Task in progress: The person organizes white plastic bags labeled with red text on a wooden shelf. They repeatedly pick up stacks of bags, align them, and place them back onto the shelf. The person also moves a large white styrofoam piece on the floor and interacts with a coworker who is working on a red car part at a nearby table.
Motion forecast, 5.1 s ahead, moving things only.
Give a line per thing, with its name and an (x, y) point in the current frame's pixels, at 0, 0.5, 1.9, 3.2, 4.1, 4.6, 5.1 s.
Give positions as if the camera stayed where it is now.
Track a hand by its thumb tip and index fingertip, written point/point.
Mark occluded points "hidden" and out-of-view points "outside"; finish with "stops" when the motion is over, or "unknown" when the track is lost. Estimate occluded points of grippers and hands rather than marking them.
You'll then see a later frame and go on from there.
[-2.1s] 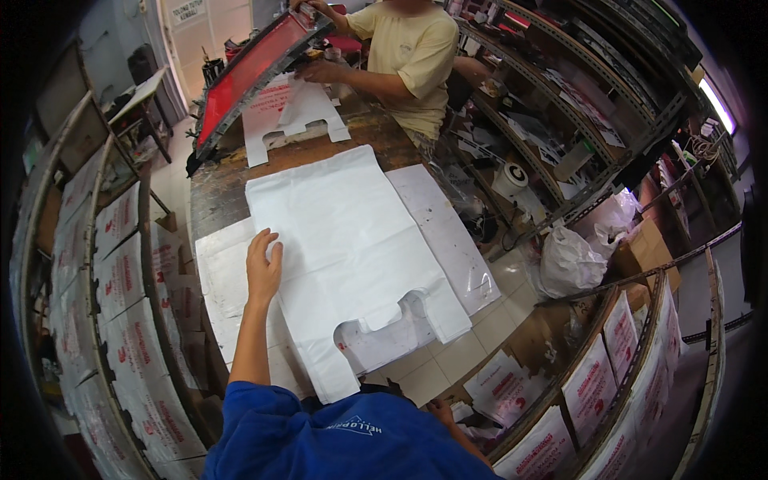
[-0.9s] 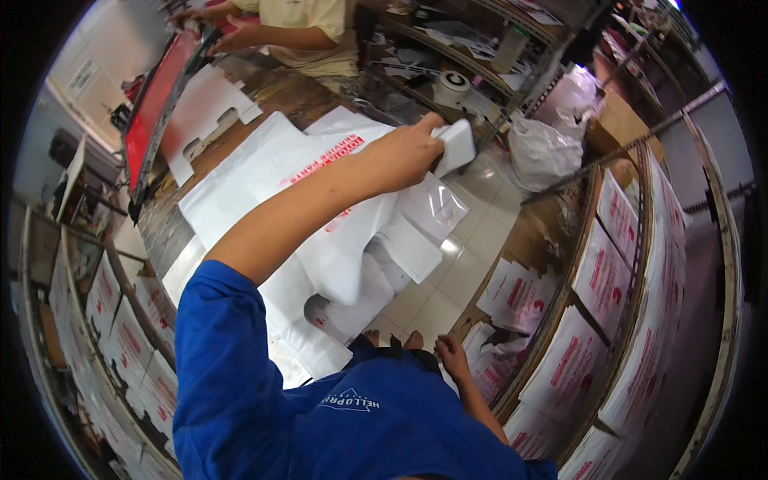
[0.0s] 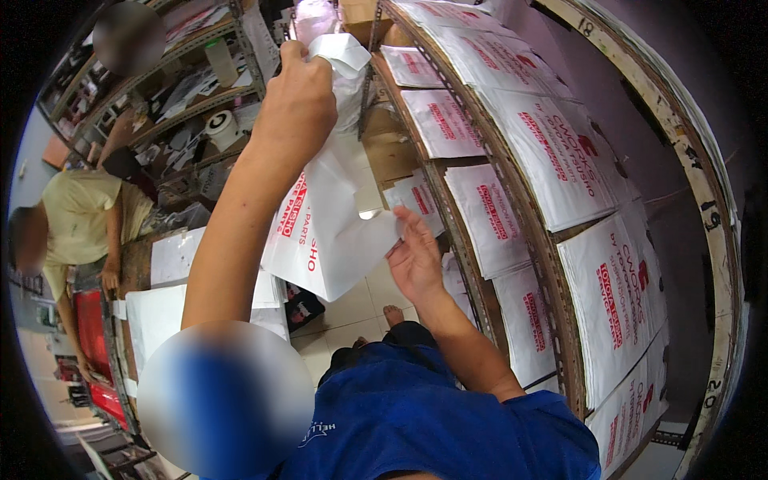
white plastic bag with red print: (322, 222) (403, 206) (503, 214) hidden hidden hidden (509, 230)
white plastic bag with red print: hidden hidden hidden (99, 345) (99, 345) (127, 312) (254, 363)
left hand: (316, 87)/(316, 74) (336, 112)/(337, 92) (463, 191)/(465, 177) (217, 315)/(203, 305) (125, 335)/(113, 327) (147, 272)/(147, 256) (223, 257)/(215, 219)
right hand: (408, 224)/(398, 208) (458, 229)/(491, 196) (586, 240)/(599, 237) (397, 243)/(390, 237) (443, 356)/(445, 350) (425, 374)/(427, 368) (375, 356)/(372, 314)

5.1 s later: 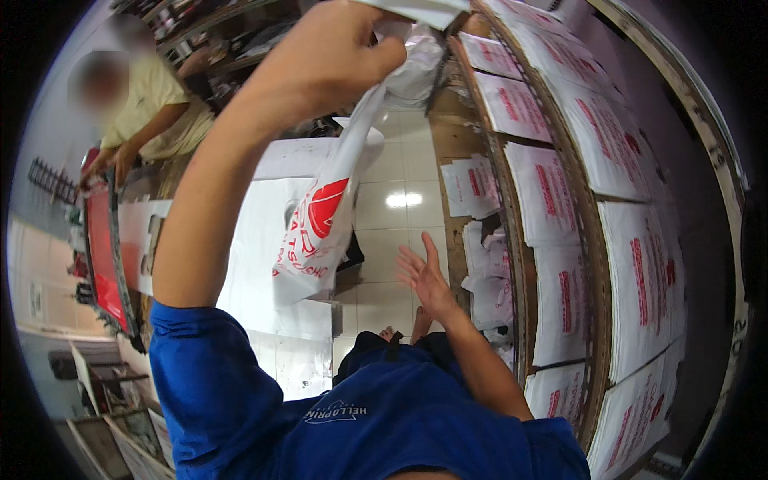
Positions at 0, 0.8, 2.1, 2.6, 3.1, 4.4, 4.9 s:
white plastic bag with red print: (318, 222) (492, 243) (570, 320) (572, 311) (572, 300) hidden hidden
white plastic bag with red print: hidden hidden hidden hidden hidden (118, 243) (173, 214)
left hand: (389, 49)/(372, 47) (460, 134)/(470, 107) (602, 264)/(609, 260) (536, 280)/(542, 265) (536, 281)/(545, 265) (171, 238)/(157, 227) (225, 179)/(230, 167)
right hand: (425, 266)/(426, 235) (531, 281)/(543, 259) (611, 359)/(619, 349) (631, 347)/(641, 350) (626, 261)/(633, 259) (415, 341)/(413, 329) (426, 375)/(430, 363)

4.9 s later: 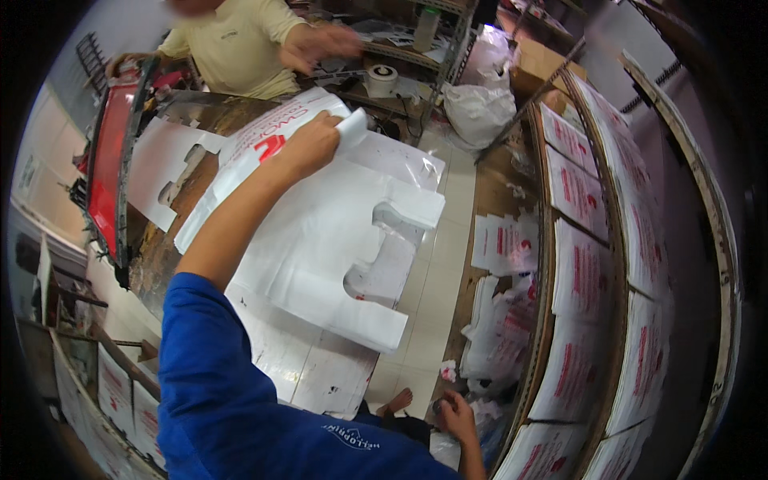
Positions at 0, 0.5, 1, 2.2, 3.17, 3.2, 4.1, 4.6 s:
white plastic bag with red print: (258, 150) (560, 325) (601, 440) (511, 475) (529, 469) (552, 448) hidden hidden
white plastic bag with red print: hidden hidden hidden hidden hidden hidden (124, 189) (177, 145)
left hand: (331, 143)/(340, 134) (620, 197)/(608, 188) (602, 310)/(616, 302) (570, 439)/(576, 434) (522, 437)/(533, 429) (523, 437)/(534, 429) (254, 273)/(247, 250) (250, 158)/(251, 140)
right hand: (442, 405)/(445, 394) (472, 400)/(489, 355) (544, 427)/(565, 419) outside outside outside (415, 415)/(414, 413) (414, 426)/(421, 422)

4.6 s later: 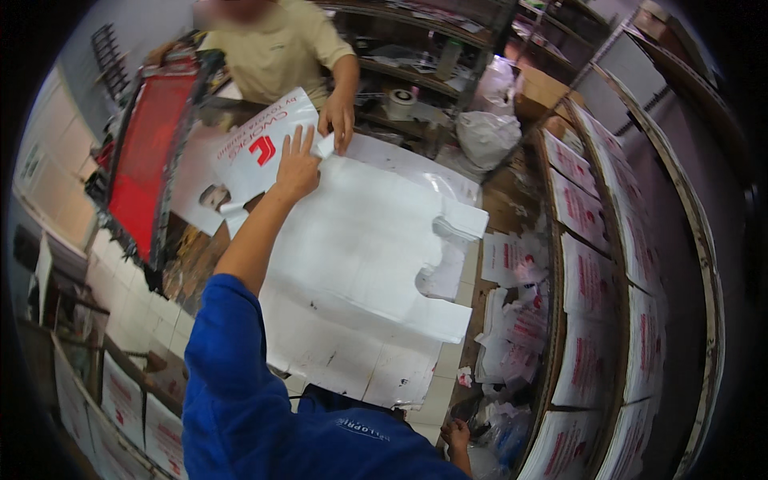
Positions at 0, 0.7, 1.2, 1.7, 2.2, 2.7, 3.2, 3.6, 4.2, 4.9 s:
white plastic bag with red print: (258, 146) (526, 282) (624, 430) outside hidden hidden hidden hidden hidden hidden
left hand: (316, 171)/(318, 153) (597, 234)/(595, 225) (694, 397)/(697, 395) (645, 470)/(648, 468) unknown
right hand: (449, 423)/(454, 420) (487, 408)/(500, 391) (510, 441)/(558, 440) outside unknown

